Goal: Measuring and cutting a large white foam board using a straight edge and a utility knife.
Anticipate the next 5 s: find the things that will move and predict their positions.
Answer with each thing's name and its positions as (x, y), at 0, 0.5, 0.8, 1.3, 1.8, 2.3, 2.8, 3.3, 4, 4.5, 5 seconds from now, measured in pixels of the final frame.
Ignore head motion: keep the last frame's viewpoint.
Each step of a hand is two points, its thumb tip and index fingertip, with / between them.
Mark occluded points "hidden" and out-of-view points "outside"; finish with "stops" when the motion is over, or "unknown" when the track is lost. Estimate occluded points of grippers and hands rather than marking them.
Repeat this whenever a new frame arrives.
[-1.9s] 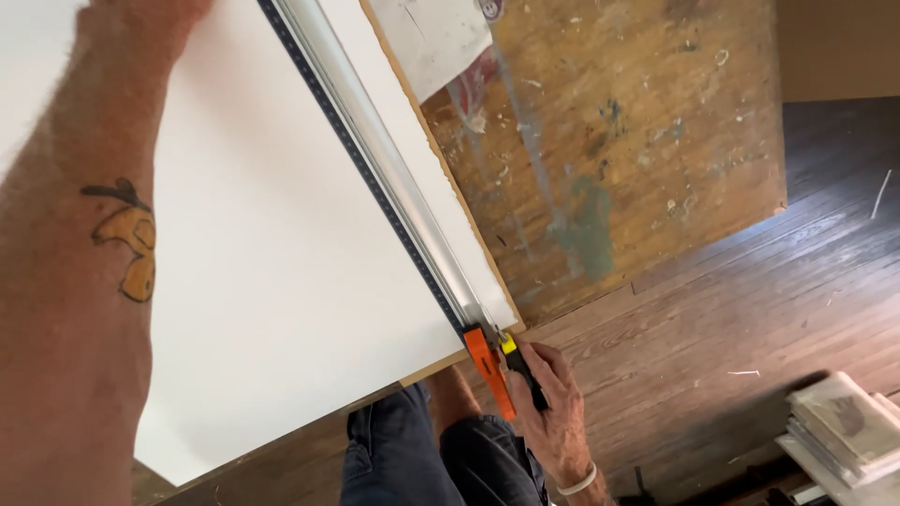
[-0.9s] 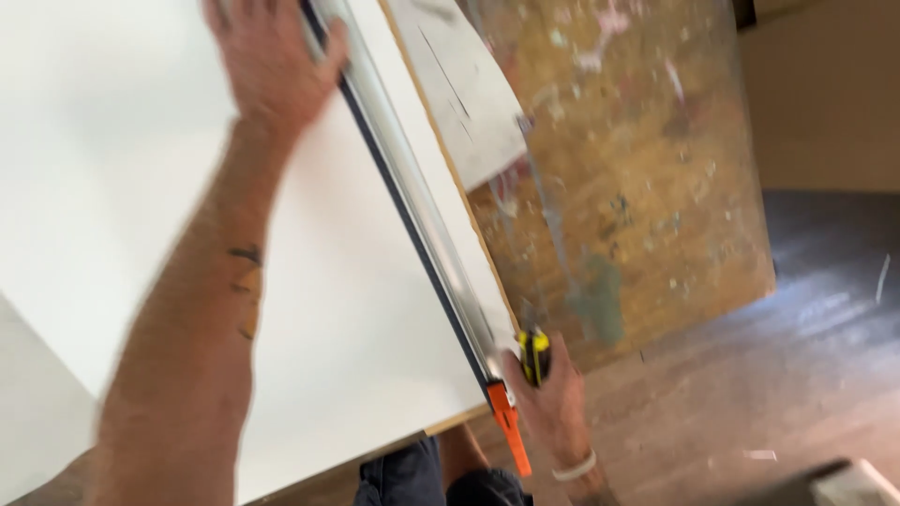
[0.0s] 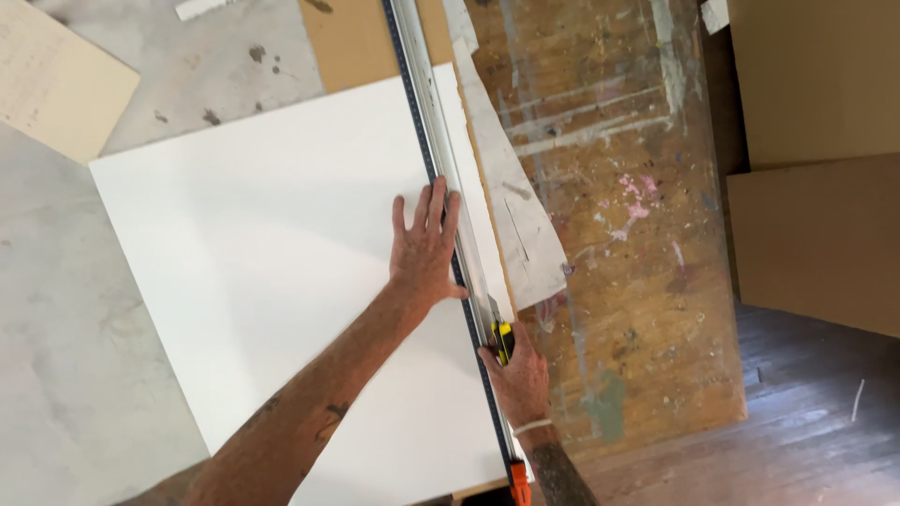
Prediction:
yellow and black utility knife: (502, 339) (500, 345) (506, 340) (480, 153) (459, 104) (453, 103) (453, 110) (456, 122) (465, 161) (462, 114) (452, 108)
right hand: (480, 351)/(500, 340) (481, 352)/(501, 332) (478, 352)/(497, 338) (471, 184)/(486, 127) (459, 133)/(463, 76) (456, 136)/(458, 80) (458, 141)/(458, 86) (460, 155)/(460, 100) (468, 190)/(469, 139) (463, 142)/(468, 90) (456, 136)/(458, 85)

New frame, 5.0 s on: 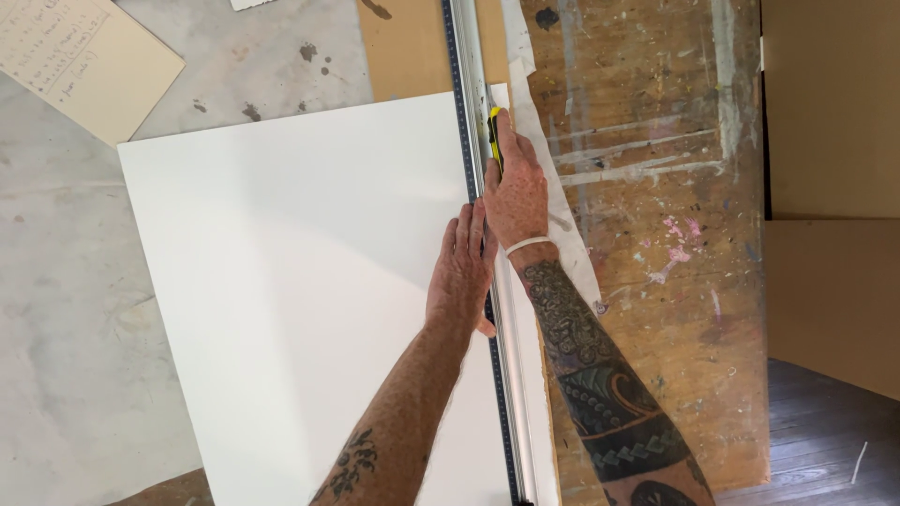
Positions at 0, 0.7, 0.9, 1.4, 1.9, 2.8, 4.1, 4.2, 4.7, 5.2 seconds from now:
yellow and black utility knife: (494, 132) (495, 144) (497, 149) (499, 162) (504, 145) (500, 156) (496, 126) (495, 131) (496, 135) (498, 151)
left hand: (494, 337)/(494, 223) (493, 341)/(492, 225) (494, 338)/(492, 225) (488, 336)/(494, 223) (496, 338)/(493, 226) (490, 333)/(491, 227) (474, 207)/(474, 135) (474, 207)/(475, 132) stops
right hand: (494, 161)/(503, 110) (496, 175)/(503, 124) (498, 181)/(504, 130) (502, 188)/(508, 140) (500, 172)/(510, 125) (500, 181)/(508, 136) (495, 157)/(503, 108) (496, 157)/(503, 108) (497, 166)/(503, 116) (501, 179)/(504, 130)

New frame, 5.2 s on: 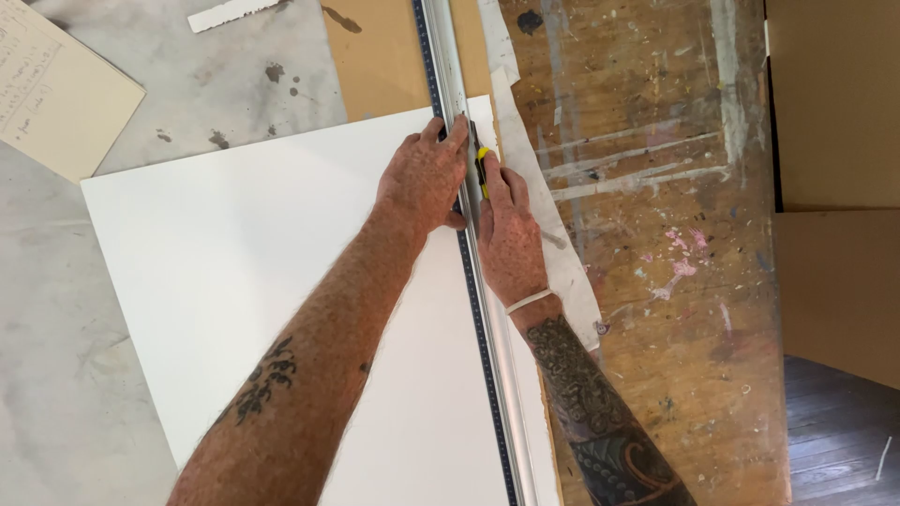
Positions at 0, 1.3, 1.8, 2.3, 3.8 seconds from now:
yellow and black utility knife: (482, 170) (490, 208) (494, 236) (500, 271) (527, 392)
right hand: (488, 199)/(487, 148) (493, 238)/(495, 193) (498, 267)/(500, 225) (504, 303)/(506, 261) (526, 426)/(530, 386)

